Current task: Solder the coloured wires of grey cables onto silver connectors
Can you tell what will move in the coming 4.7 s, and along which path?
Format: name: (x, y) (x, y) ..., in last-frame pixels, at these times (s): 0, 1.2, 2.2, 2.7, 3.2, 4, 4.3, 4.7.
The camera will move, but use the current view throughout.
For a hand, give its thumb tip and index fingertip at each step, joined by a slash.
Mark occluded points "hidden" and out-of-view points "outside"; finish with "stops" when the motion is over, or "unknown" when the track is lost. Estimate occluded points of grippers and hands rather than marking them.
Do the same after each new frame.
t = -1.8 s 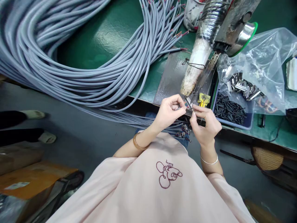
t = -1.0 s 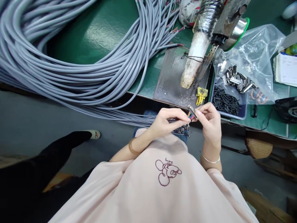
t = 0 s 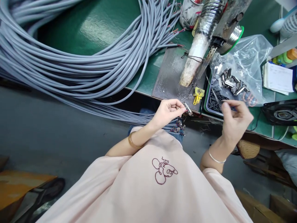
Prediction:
silver connector: (188, 109) (188, 109) (188, 110) (189, 106) (188, 106) (184, 99) (185, 98) (186, 95)
grey cable with coloured wires: (180, 110) (183, 113) (182, 114) (183, 111) (182, 110) (179, 104) (180, 102) (180, 99)
thin metal rod: (213, 91) hidden hidden hidden hidden (203, 107) (200, 90) hidden
left hand: (188, 110)/(184, 111) (183, 118)/(186, 112) (189, 118)/(187, 117) (186, 112)/(184, 109) (187, 113)/(183, 114) (186, 105)/(180, 107) (186, 102)/(180, 104) (185, 99)/(181, 101)
right hand: (226, 103)/(223, 102) (190, 109)/(191, 115) (192, 110)/(190, 104) (193, 109)/(193, 104) (192, 109)/(191, 105) (209, 112)/(213, 102) (192, 107)/(194, 108) (192, 103)/(194, 106)

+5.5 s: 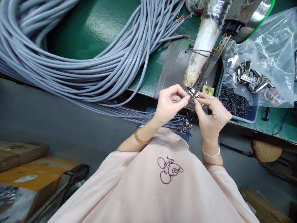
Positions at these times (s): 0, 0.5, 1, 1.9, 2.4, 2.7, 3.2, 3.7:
silver connector: (192, 94) (192, 94) (191, 96) (190, 95) (193, 95) (192, 96) (192, 106) (179, 123)
grey cable with coloured wires: (185, 98) (185, 99) (184, 100) (184, 100) (186, 98) (185, 100) (185, 110) (171, 122)
left hand: (194, 97)/(186, 100) (193, 98)/(185, 101) (190, 100)/(185, 102) (190, 100)/(185, 101) (191, 97)/(185, 100) (189, 99)/(185, 102) (190, 112)/(187, 113) (177, 125)/(174, 128)
right hand: (197, 101)/(195, 101) (195, 101)/(196, 104) (195, 105)/(195, 107) (196, 106)/(197, 106) (196, 104)/(196, 105) (196, 105)/(196, 107) (200, 109)/(201, 110) (255, 149)/(242, 137)

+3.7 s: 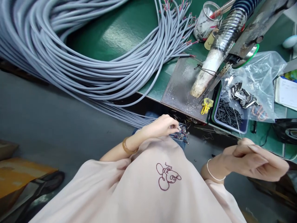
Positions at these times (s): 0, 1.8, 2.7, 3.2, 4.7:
thin metal rod: (258, 152) (223, 127) hidden hidden hidden
left hand: (179, 131)/(175, 133) (174, 123)/(178, 120) (195, 123)/(190, 124) stops
right hand: (249, 151)/(238, 143) (230, 128)/(223, 124) (196, 119)/(195, 121) (196, 119)/(195, 121) (196, 118)/(195, 118)

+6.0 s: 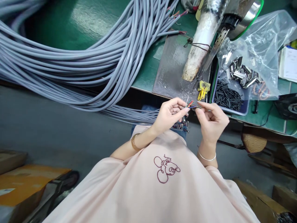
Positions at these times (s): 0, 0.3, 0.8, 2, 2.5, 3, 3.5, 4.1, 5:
grey cable with coloured wires: (187, 107) (184, 107) (184, 108) (180, 131) (171, 101) (180, 101) (182, 104) (180, 101) (183, 93)
silver connector: hidden hidden hidden hidden (249, 79) (200, 109) (194, 106) (197, 98) (196, 93)
thin metal rod: hidden hidden hidden hidden (231, 69) (209, 88) hidden hidden hidden
left hand: (191, 110)/(186, 109) (191, 109)/(188, 109) (191, 111)/(186, 112) (185, 137)/(183, 140) (179, 104)/(174, 106) (188, 103)/(182, 105) (190, 106)/(185, 108) (189, 101)/(183, 105) (192, 95)/(184, 99)
right hand: (198, 107)/(199, 103) (192, 110)/(191, 112) (191, 108)/(190, 112) (247, 95)/(249, 94) (248, 79)/(245, 79) (206, 108)/(211, 113) (200, 107)/(203, 110) (199, 104)/(200, 104) (196, 100)/(198, 103)

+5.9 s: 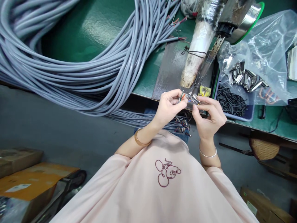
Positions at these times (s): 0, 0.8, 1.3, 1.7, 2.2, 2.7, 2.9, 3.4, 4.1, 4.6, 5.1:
right hand: (194, 106)/(195, 108) (194, 107)/(195, 111) (193, 105)/(194, 107) (193, 106)/(194, 110) (192, 105)/(193, 107) (201, 107)/(202, 107) (230, 119)/(242, 112) (194, 109)/(196, 111) (193, 105)/(194, 106) (193, 103)/(194, 104) (192, 108)/(192, 109)

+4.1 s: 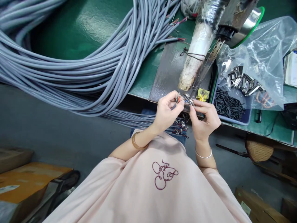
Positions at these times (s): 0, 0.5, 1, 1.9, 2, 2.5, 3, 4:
grey cable with coloured wires: (177, 102) (178, 101) (177, 102) (185, 116) (185, 116) (184, 116) (183, 113) (179, 102)
silver connector: (189, 100) (190, 99) (188, 102) (193, 112) (191, 113) (193, 116) (191, 110) (188, 99)
left hand: (186, 102)/(180, 106) (185, 101)/(181, 106) (183, 103)/(180, 108) (189, 119)/(189, 116) (189, 120)/(188, 117) (190, 118)/(185, 115) (189, 116)/(183, 115) (186, 103)/(181, 105)
right hand: (191, 107)/(192, 109) (190, 106)/(192, 107) (189, 111)/(190, 112) (196, 116)/(195, 112) (192, 115)/(192, 115) (203, 118)/(203, 115) (194, 116)/(195, 117) (192, 109)/(193, 112)

